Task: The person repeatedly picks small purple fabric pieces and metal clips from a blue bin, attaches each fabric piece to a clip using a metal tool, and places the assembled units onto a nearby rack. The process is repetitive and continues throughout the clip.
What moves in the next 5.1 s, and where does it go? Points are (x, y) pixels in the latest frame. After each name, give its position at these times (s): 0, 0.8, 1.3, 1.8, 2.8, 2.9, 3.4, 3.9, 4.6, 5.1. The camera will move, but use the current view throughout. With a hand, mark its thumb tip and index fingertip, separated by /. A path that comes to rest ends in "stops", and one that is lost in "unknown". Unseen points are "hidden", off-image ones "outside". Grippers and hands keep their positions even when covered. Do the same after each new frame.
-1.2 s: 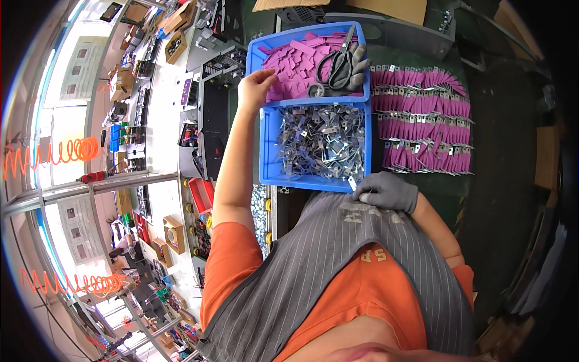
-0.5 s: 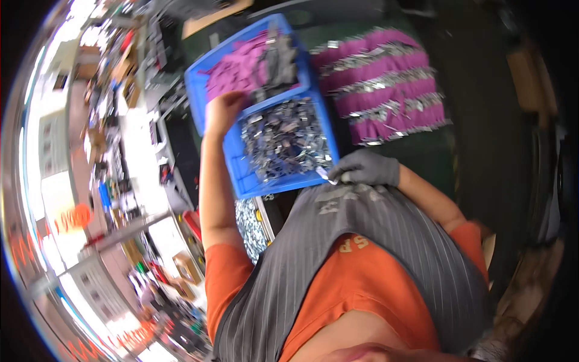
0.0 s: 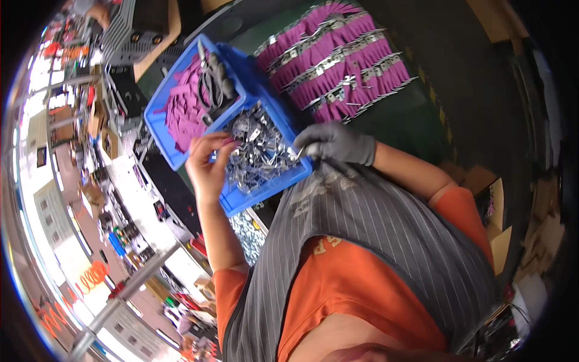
bent metal clip: (295, 155) (306, 162) (307, 161) (350, 81) hidden hidden hidden hidden hidden hidden
purple fabric sleeve: (233, 144) (288, 154) (297, 170) (346, 92) hidden hidden hidden hidden hidden hidden
bent metal clip: hidden hidden hidden (268, 161) (295, 155) (295, 158) (299, 158) (286, 163) (305, 159) (308, 140)
purple fabric sleeve: hidden hidden hidden hidden hidden hidden (180, 127) (271, 150) (288, 166) (295, 132)
left hand: (233, 145)/(228, 142) (293, 157)/(289, 145) (307, 171)/(301, 164) (274, 162)/(271, 155) (211, 130)/(210, 126) (192, 129)/(187, 128) (177, 130)/(180, 127) (270, 153)/(265, 154) (296, 168)/(291, 157) (300, 161)/(290, 146)
right hand: (310, 153)/(297, 148) (327, 146)/(305, 142) (307, 157)/(301, 148) (350, 81)/(350, 70) (302, 155)/(286, 147) (305, 158)/(289, 153) (306, 155)/(293, 152) (319, 152)/(299, 143) (307, 141)/(295, 134) (318, 135)/(317, 128)

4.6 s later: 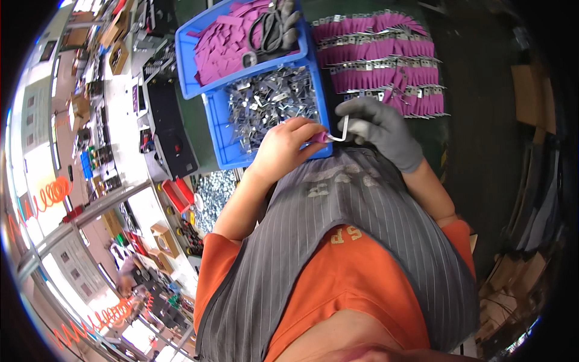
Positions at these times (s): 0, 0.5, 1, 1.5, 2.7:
bent metal clip: (337, 138) (341, 122) (364, 107) hidden hidden
purple fabric sleeve: (318, 138) (332, 110) (357, 111) hidden hidden
left hand: (321, 144)/(322, 131) (328, 139)/(325, 120) (293, 129)/(289, 122) (298, 99)/(299, 95) (211, 56)/(204, 59)
right hand: (351, 122)/(341, 110) (354, 122)/(354, 116) (362, 109)/(357, 100) (348, 120)/(342, 110) (337, 138)/(328, 132)

